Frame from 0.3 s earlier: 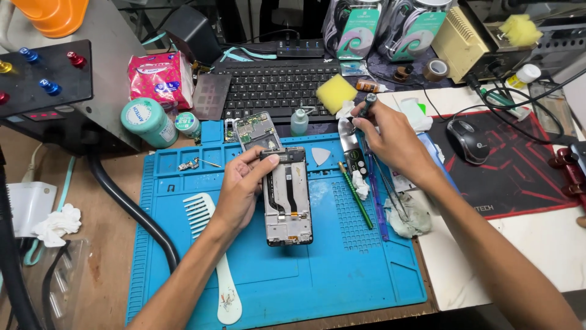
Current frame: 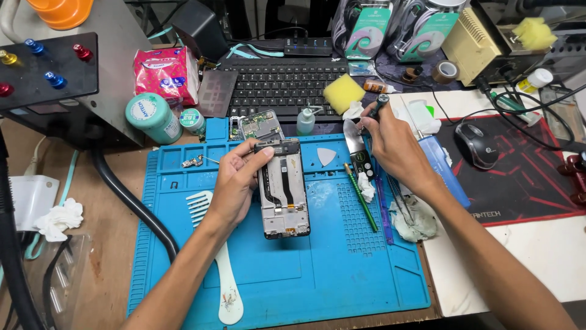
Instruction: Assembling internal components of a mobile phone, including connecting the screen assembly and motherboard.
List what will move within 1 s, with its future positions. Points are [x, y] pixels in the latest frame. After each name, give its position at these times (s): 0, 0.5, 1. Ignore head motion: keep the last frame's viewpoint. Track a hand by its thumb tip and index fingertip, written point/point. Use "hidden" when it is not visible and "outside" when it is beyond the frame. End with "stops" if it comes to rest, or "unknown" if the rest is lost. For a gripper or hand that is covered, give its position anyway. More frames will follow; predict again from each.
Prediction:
precision screwdriver with silver cap: [373, 111] [383, 104] [386, 108]
right hand: [367, 118]/[364, 117] [370, 108]/[375, 106] [379, 111]/[372, 107]

